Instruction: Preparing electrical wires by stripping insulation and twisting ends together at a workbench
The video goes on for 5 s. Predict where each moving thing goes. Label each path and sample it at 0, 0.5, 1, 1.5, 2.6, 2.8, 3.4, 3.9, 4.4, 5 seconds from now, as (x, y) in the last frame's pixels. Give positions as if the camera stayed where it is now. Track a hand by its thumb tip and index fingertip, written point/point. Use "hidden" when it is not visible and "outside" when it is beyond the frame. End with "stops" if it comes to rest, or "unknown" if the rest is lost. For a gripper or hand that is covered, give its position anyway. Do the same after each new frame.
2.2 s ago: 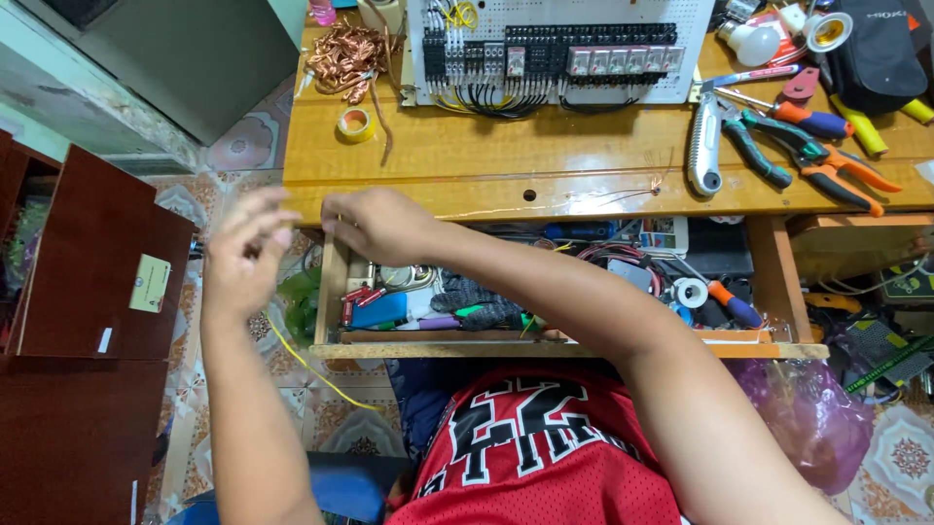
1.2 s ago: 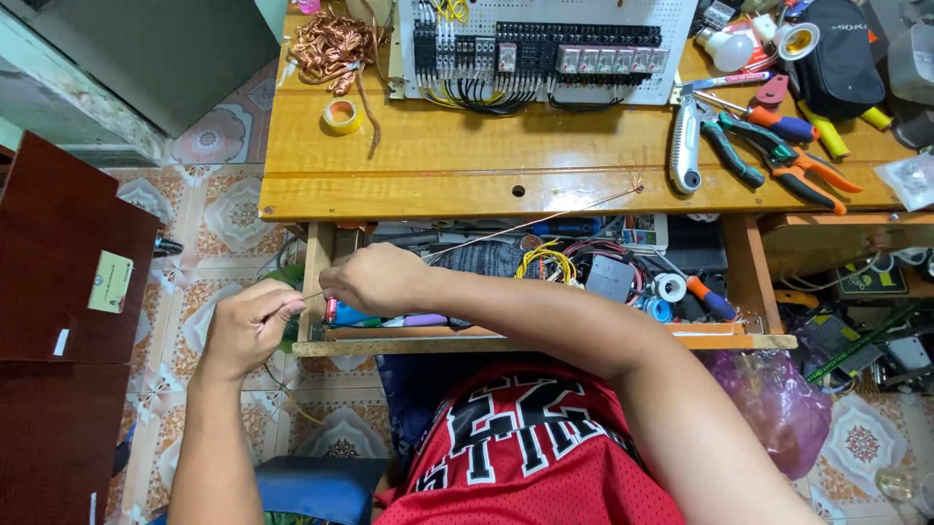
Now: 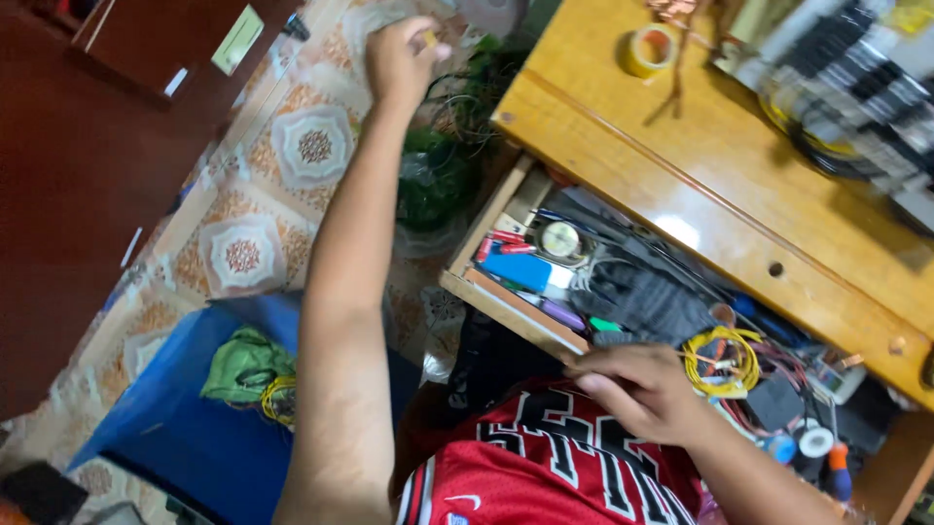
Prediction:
bare copper wire: (715, 360) (757, 379) (652, 445) (749, 347) outside (910, 218) (784, 269) (736, 284) (784, 272) (770, 291)
left hand: (449, 52)/(439, 25) (480, 49)/(470, 59) (571, 483)/(611, 352) (587, 281)/(573, 267) outside outside (633, 132)/(619, 133) (570, 165)/(566, 161) (617, 131)/(611, 125) (881, 153)/(872, 139)
right hand: (583, 383)/(571, 373) (609, 388)/(589, 364) (684, 469)/(679, 408) outside (904, 341)/(916, 328) (932, 344)/outside outside (916, 337)/(918, 345) outside outside

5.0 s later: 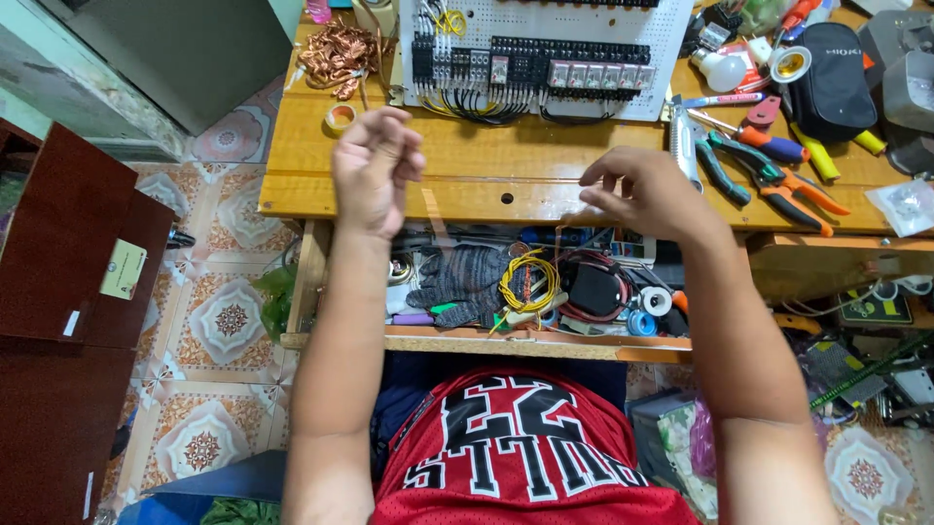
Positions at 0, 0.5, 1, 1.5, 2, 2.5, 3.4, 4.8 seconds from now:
bare copper wire: (438, 226) (510, 193) (523, 187) (550, 184) (542, 128) (530, 122) (513, 213) (534, 219)
left hand: (394, 121)/(400, 116) (486, 148)/(484, 140) (497, 183)/(503, 167) (512, 224)/(527, 199) (469, 167)/(483, 143) (469, 169)/(479, 131) (504, 181)/(499, 137) (524, 232)/(538, 208)
right hand: (589, 195)/(584, 184) (514, 218)/(506, 183) (543, 211)/(530, 190) (582, 176)/(589, 166) (593, 157)/(590, 153) (576, 167)/(569, 159) (528, 248)/(520, 241) (537, 215)/(528, 194)

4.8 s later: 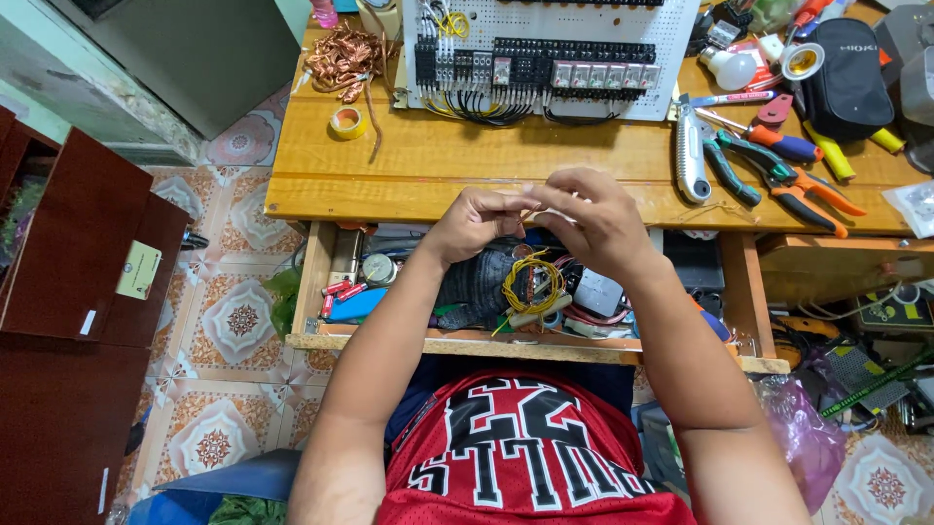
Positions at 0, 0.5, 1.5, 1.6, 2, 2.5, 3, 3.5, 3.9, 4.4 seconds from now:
left hand: (524, 229)/(538, 205) (524, 221)/(533, 213) (518, 222)/(511, 233) (520, 223)/(510, 234) (532, 216)/(520, 227) (529, 211)/(514, 227) (534, 219)/(530, 228) (524, 210)/(516, 220) (523, 206)/(517, 217) (522, 200)/(519, 208)
right hand: (536, 211)/(526, 190) (539, 206)/(543, 203) (543, 221)/(544, 226) (541, 225)/(541, 226) (540, 221)/(543, 222) (541, 209)/(547, 225) (543, 214)/(553, 229) (540, 204)/(543, 211) (542, 207)/(536, 198) (538, 196)/(534, 194)

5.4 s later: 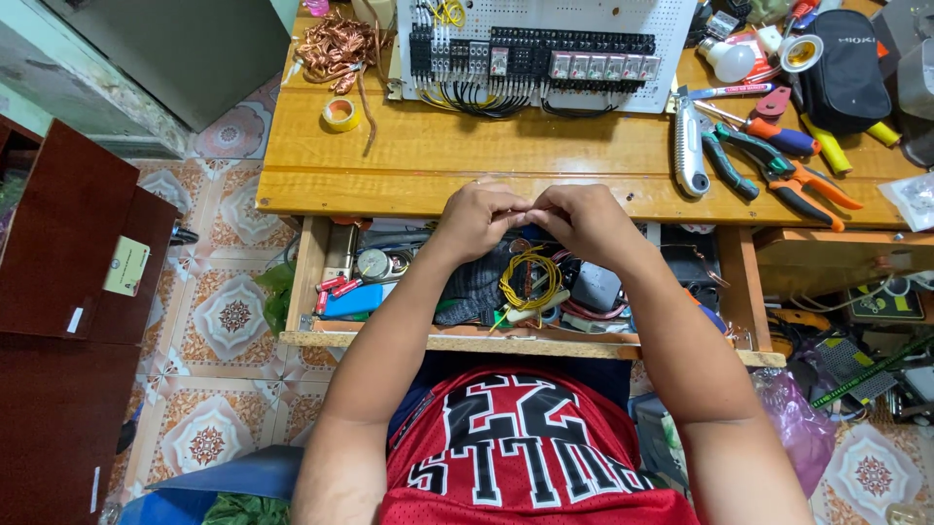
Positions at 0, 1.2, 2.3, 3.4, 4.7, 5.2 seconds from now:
bare copper wire: (528, 209) (508, 165) (527, 181) (527, 187) (512, 189) (508, 185)
left hand: (525, 217)/(530, 213) (511, 179)/(516, 154) (538, 196)/(533, 159) (530, 187)/(530, 162) (512, 178)/(514, 171) (500, 169)/(499, 163)
right hand: (538, 215)/(535, 213) (541, 198)/(532, 160) (533, 186)/(533, 177) (538, 185)/(540, 161) (516, 205)/(516, 181) (518, 205)/(513, 186)

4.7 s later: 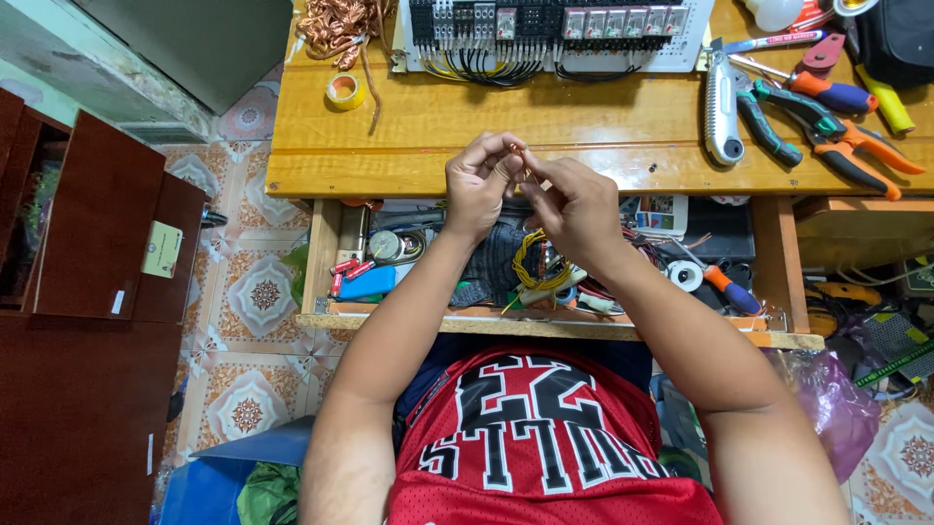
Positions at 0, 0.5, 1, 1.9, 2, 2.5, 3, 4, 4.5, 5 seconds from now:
bare copper wire: (520, 165) (516, 160) (514, 151) (497, 161) (498, 163) (525, 180) (537, 193) (533, 187) (519, 144) (519, 156)
left hand: (520, 153)/(522, 145) (507, 144)/(507, 137) (510, 142)/(511, 128) (489, 146)/(493, 140) (488, 146)/(495, 142) (528, 176)/(532, 176) (543, 203)/(548, 195) (532, 194)/(538, 193) (516, 161)/(524, 157) (520, 158)/(527, 136)
right hand: (523, 183)/(523, 157) (527, 182)/(519, 162) (527, 178)/(523, 159) (523, 203)/(514, 196) (524, 202)/(517, 197) (528, 206)/(531, 201) (538, 209)/(539, 177) (546, 172)/(550, 168) (555, 149)/(549, 139) (534, 170)/(524, 149)

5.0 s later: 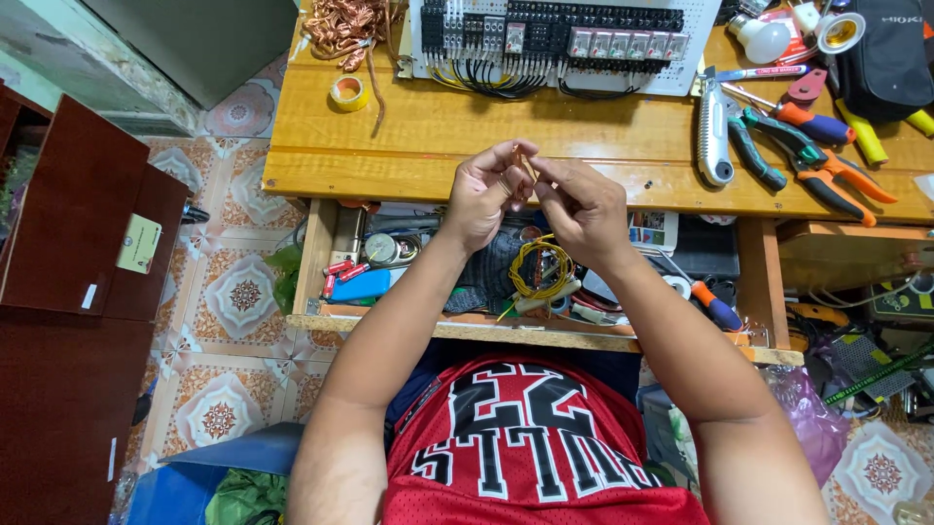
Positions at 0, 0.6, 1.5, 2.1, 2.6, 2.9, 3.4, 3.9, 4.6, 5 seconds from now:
bare copper wire: (524, 166) (522, 156) (487, 147) (504, 169) (522, 185) (522, 197) (532, 201) (541, 201) (543, 176) (542, 173)
left hand: (524, 168)/(531, 147) (519, 152)/(532, 137) (484, 134)/(494, 138) (505, 157)/(514, 168) (527, 167)/(533, 180) (531, 179)/(537, 197) (539, 195)/(531, 219) (537, 202)/(534, 222) (536, 184)/(547, 166) (535, 174)/(544, 169)
right hand: (539, 180)/(531, 159) (538, 182)/(525, 162) (519, 204)/(508, 198) (537, 202)/(536, 194) (534, 212)/(539, 195) (533, 226)/(531, 183) (538, 220)/(535, 185) (539, 210)/(536, 192) (559, 173)/(560, 170) (556, 171)/(558, 170)

